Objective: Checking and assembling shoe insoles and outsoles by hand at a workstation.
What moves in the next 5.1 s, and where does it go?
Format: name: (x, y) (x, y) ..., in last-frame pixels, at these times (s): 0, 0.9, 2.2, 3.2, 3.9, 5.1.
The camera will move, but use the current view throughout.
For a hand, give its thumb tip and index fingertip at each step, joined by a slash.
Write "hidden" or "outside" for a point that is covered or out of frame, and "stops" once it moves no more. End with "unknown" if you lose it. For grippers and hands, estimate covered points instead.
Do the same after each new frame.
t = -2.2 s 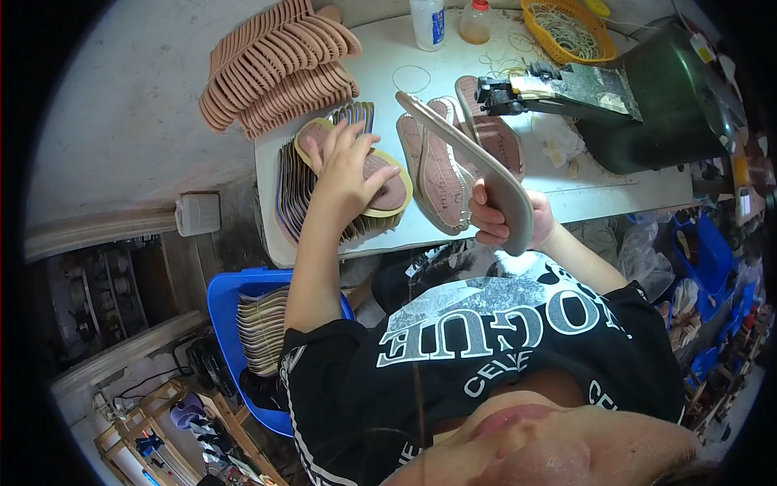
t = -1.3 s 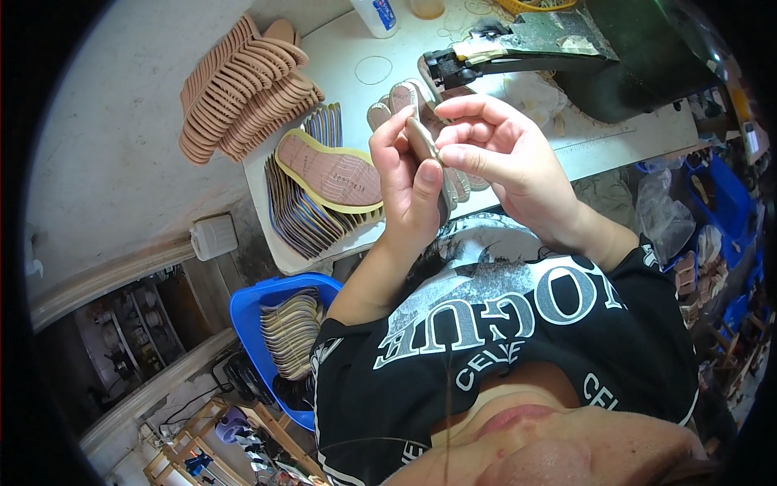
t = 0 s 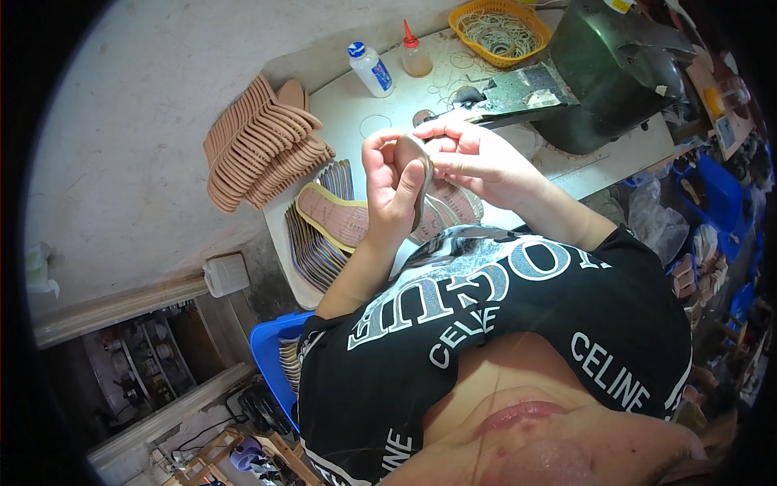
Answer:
pink insole with folded beige edging: (414, 176) (426, 186) (425, 112) (412, 196) (392, 194) (395, 194)
pink insole with yellow edging: (339, 220) (339, 220) (339, 220) (339, 220) (348, 225) (440, 155)
left hand: (416, 165)/(400, 132) (415, 147)/(424, 136) (434, 107)/(422, 107) (419, 210)/(408, 203) (365, 216)/(301, 196) (432, 138)/(440, 125)
right hand: (441, 160)/(417, 137) (447, 151)/(443, 131) (462, 130)/(450, 143) (413, 203)/(406, 169) (413, 229)/(391, 198) (454, 170)/(444, 181)

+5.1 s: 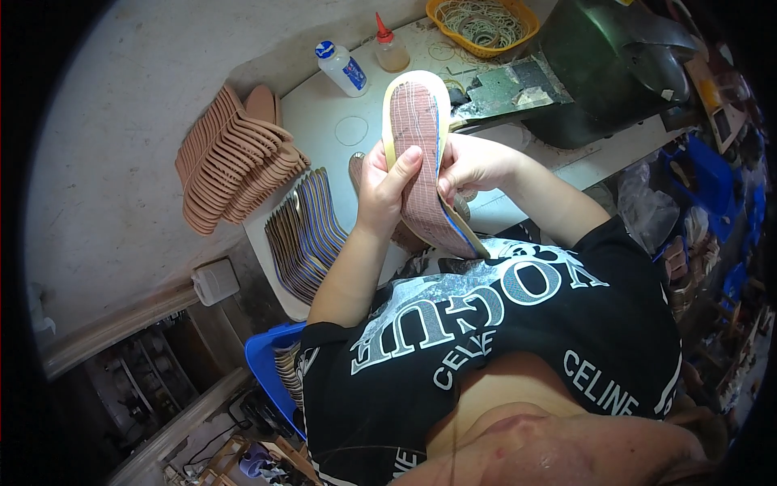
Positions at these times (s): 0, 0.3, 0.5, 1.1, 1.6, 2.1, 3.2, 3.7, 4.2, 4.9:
pink insole with yellow edging: (421, 168) (404, 155) (403, 145) (432, 134) (417, 131) (410, 135) (388, 138) (413, 180) (442, 158) (425, 125)
white bottle with blue label: (342, 69) (342, 69) (342, 69) (342, 69) (342, 69) (345, 49) (353, 49) stops
left hand: (411, 151)/(420, 132) (406, 146)/(390, 130) (404, 114)/(387, 104) (421, 87)/(405, 93) (339, 79)/(341, 93) (356, 71)/(336, 66) (404, 125)/(390, 126) (419, 133)/(410, 152) (429, 138)/(410, 158) (391, 92)/(365, 94)
right hand: (437, 185)/(427, 194) (425, 172)/(435, 185) (430, 171)/(431, 179) (459, 194)/(450, 198) (450, 174)/(436, 182) (442, 172)/(428, 176) (433, 129)/(418, 146) (436, 138)/(428, 144) (447, 148)/(443, 155) (437, 154)/(425, 164)

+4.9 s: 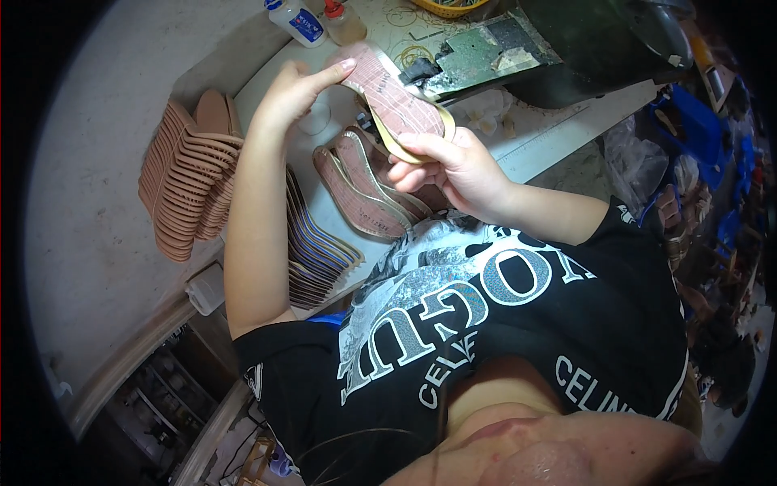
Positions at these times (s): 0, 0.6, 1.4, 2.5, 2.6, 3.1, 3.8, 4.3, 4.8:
pink insole with yellow edging: (391, 101) (372, 105) (366, 182) (348, 193) (348, 198) stops
pink insole with yellow edging: hidden hidden hidden hidden hidden (314, 226) (329, 216) (361, 148) (385, 119)
left hand: (347, 69)/(319, 76) (388, 103)/(375, 88) (394, 103)/(383, 123) (290, 166)/(301, 183) (285, 184)/(295, 195) (309, 236)/(293, 219) (295, 185)/(304, 160) (375, 123)/(345, 105) (364, 69)/(349, 76)
right hand: (410, 137)/(396, 149) (406, 110)/(390, 131) (408, 95)/(396, 113) (378, 209)/(364, 183) (378, 214)/(361, 181) (326, 242)/(334, 242) (367, 221)/(366, 225) (379, 175)/(388, 181) (423, 141)/(405, 139)

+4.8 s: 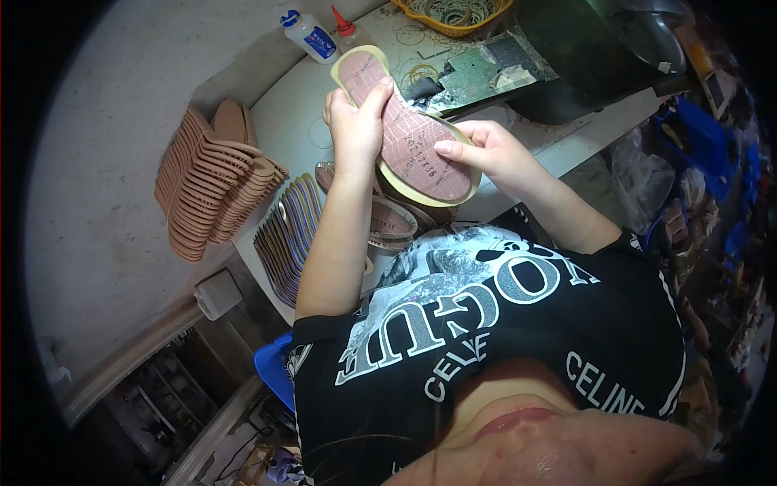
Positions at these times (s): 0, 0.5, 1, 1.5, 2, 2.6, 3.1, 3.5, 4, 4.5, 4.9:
pink insole with yellow edging: (404, 129) (398, 129) (384, 122) (372, 132) (408, 167) (416, 144) (404, 124) (393, 117) (377, 125) (372, 125) (358, 145)
left hand: (385, 81)/(370, 89) (377, 74)/(351, 86) (391, 115)/(376, 95) (389, 109)/(372, 113) (405, 119)/(389, 153) (389, 113)/(375, 138) (367, 81)/(344, 114) (400, 113)/(393, 95) (392, 119)/(382, 108) (398, 113)/(387, 114) (395, 122)/(380, 129)
right hand: (440, 149)/(423, 149) (425, 171)/(415, 182) (411, 129)/(395, 146) (412, 115)/(400, 139) (421, 163)/(412, 161) (435, 171)/(429, 175) (422, 155)/(411, 160) (415, 128)/(402, 145) (421, 115)/(404, 140) (422, 122)/(404, 141) (427, 118)/(406, 138)

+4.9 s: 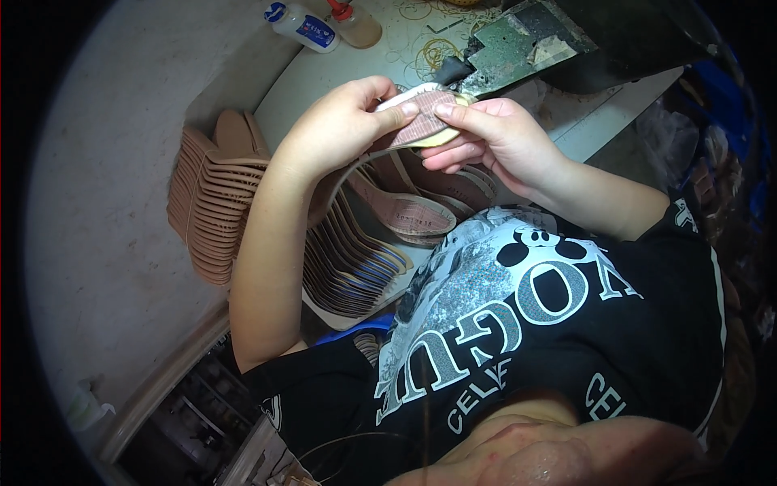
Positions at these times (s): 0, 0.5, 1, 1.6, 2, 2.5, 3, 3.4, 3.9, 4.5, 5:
pink insole with yellow edging: (374, 140) (392, 182) (466, 147) (385, 152) (384, 212) (394, 193) stops
pink insole with yellow edging: hidden hidden hidden hidden hidden (335, 249) (335, 249) (341, 243) (323, 297) (332, 275) (399, 252)
left hand: (411, 111)/(396, 121) (418, 110)/(411, 134) (415, 101)/(403, 150) (319, 97)/(344, 89) (359, 257)/(327, 219) (386, 241)/(374, 248) (389, 229)/(378, 240) (395, 226)/(381, 228) (347, 247)/(344, 251) (354, 201)/(363, 173) (413, 186)/(425, 159)
right hand: (448, 104)/(426, 129) (439, 103)/(425, 123) (514, 176)/(503, 179) (428, 193)/(418, 191) (433, 232)/(414, 222) (424, 214)/(394, 179) (440, 235)/(434, 230) (445, 238)/(441, 233) (431, 236)/(410, 230) (416, 160)/(395, 203) (445, 202)/(418, 200)

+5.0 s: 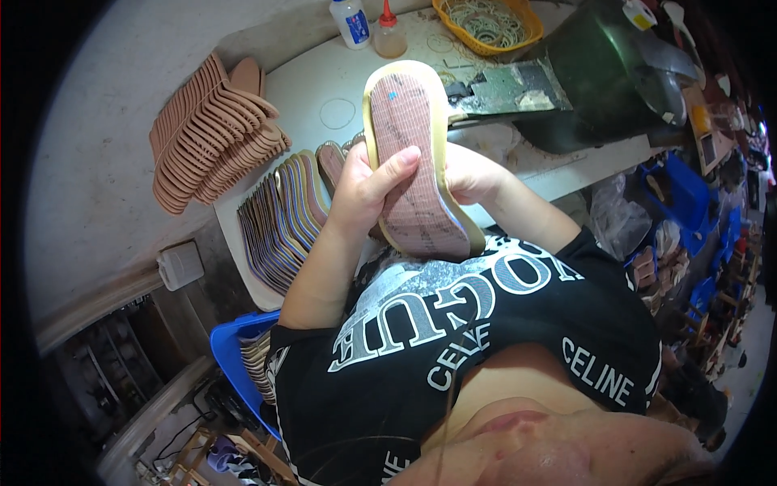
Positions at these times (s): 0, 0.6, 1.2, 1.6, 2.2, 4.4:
pink insole with yellow edging: (415, 164) (425, 144) (436, 124) (439, 115) (434, 97) (496, 172)
left hand: (411, 154)/(423, 142) (425, 117)/(416, 108) (416, 82)/(392, 80) (413, 73)/(391, 78) (414, 101)/(405, 91) (431, 100)/(408, 132)
right hand: (425, 183)/(397, 182) (433, 146)/(420, 149) (451, 144)/(433, 142) (441, 180)/(428, 181) (429, 127)/(409, 142) (480, 203)/(466, 203)

